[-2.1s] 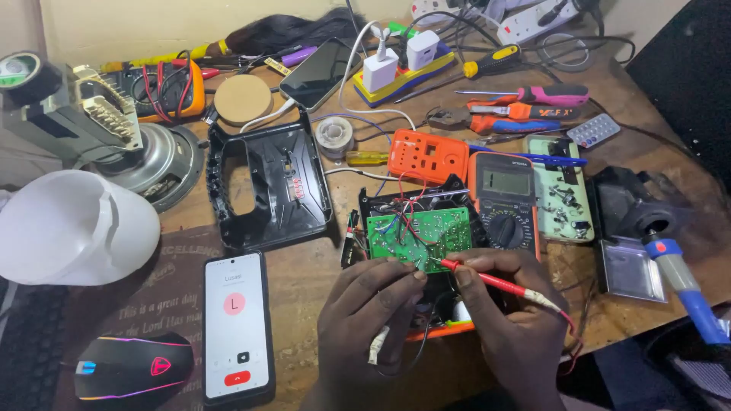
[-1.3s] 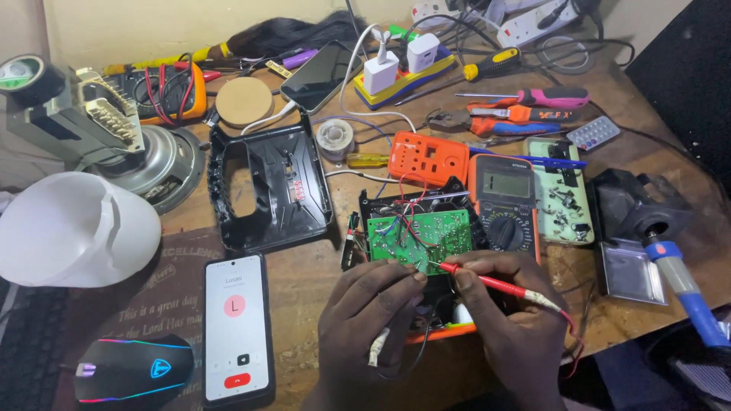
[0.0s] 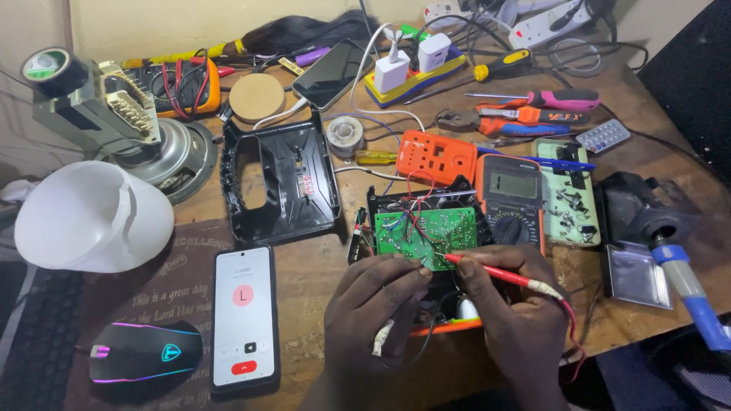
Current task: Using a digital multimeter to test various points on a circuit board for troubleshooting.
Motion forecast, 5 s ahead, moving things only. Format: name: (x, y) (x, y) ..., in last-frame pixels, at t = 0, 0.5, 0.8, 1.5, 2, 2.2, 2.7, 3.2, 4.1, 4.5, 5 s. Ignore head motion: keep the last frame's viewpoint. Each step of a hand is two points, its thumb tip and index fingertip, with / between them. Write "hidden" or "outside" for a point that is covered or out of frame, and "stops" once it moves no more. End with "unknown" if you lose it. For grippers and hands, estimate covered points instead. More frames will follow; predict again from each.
red multimeter probe: (505, 275) (523, 288) (524, 288) (530, 281) (524, 265) (554, 279) (500, 294) (486, 295) stops
right hand: (467, 262)/(470, 267) (493, 274)/(498, 276) (494, 271)/(499, 275) (502, 265)/(498, 256) (491, 255)/(481, 246) (525, 263)/(510, 233) (476, 280)/(470, 270) (464, 279)/(466, 275) stops

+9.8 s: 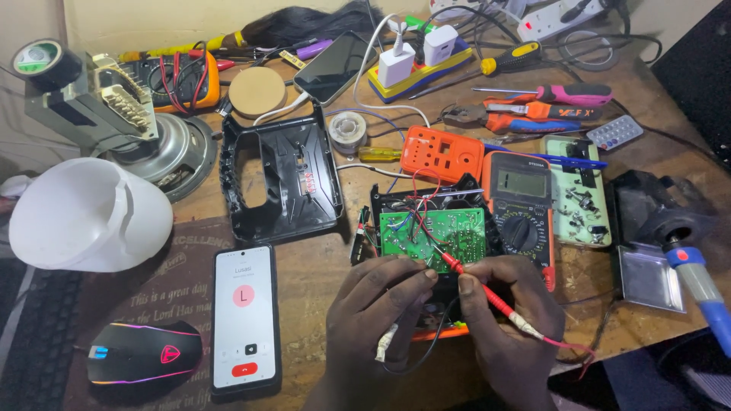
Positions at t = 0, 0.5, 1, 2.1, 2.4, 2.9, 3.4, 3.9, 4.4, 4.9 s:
black multimeter probe with white tape: (395, 324) (399, 319) (384, 306) stops
left hand: (418, 290)/(433, 279) (425, 290)/(440, 273) (416, 280)/(427, 263) (421, 277)/(432, 260) (422, 279)/(434, 265) (420, 285)/(433, 270) stops

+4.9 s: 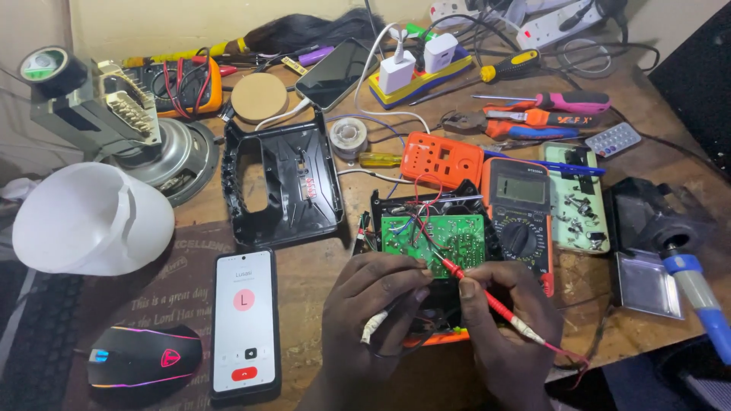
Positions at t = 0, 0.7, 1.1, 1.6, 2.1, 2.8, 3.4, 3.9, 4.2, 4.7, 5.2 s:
red multimeter probe: (492, 300) (516, 298) (527, 292) (547, 240) (516, 271) (518, 274) stops
right hand: (471, 280)/(468, 281) (491, 279)/(490, 274) (506, 271)/(493, 256) (568, 261)/(543, 223) (491, 267)/(483, 247) (498, 273)/(488, 255) stops

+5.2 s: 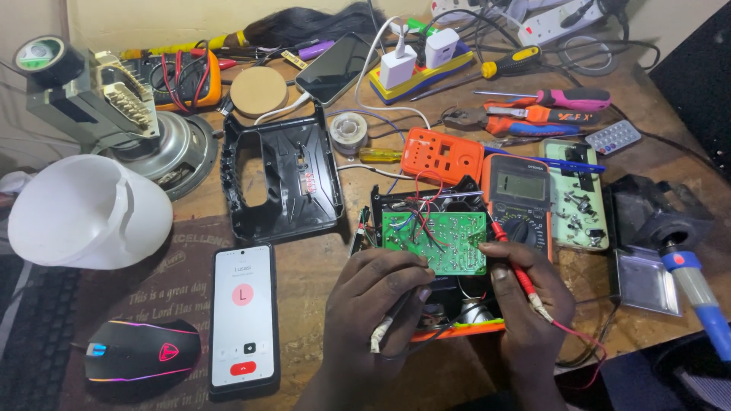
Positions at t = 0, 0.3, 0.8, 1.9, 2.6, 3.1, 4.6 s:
red multimeter probe: (520, 272) (519, 272) (519, 273) (548, 328) (487, 316) (482, 318) (490, 313)
left hand: (422, 289)/(432, 279) (424, 288)/(434, 282) (421, 289)/(434, 282) (430, 289)/(442, 275) (425, 285)/(439, 271) (425, 286)/(441, 268) (429, 282)/(447, 264)
right hand: (500, 270)/(486, 252) (498, 271)/(487, 252) (500, 270)/(487, 252) (529, 304)/(503, 272) (470, 299)/(467, 296) (465, 297)/(469, 293) (470, 294)/(478, 295)

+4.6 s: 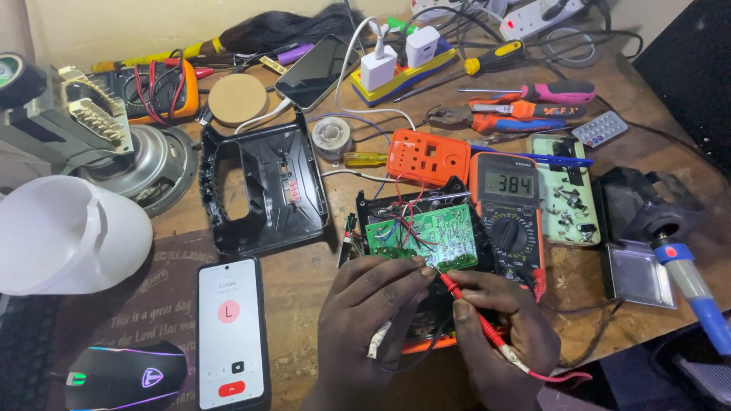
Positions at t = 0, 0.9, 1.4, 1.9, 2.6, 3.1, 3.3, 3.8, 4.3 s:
right hand: (459, 300)/(466, 300) (459, 300)/(468, 297) (460, 299)/(466, 297) (462, 297)/(466, 289) (462, 297)/(465, 290) (460, 296)/(464, 291) (461, 298)/(463, 290) (466, 296)/(468, 283) (466, 293)/(462, 281)

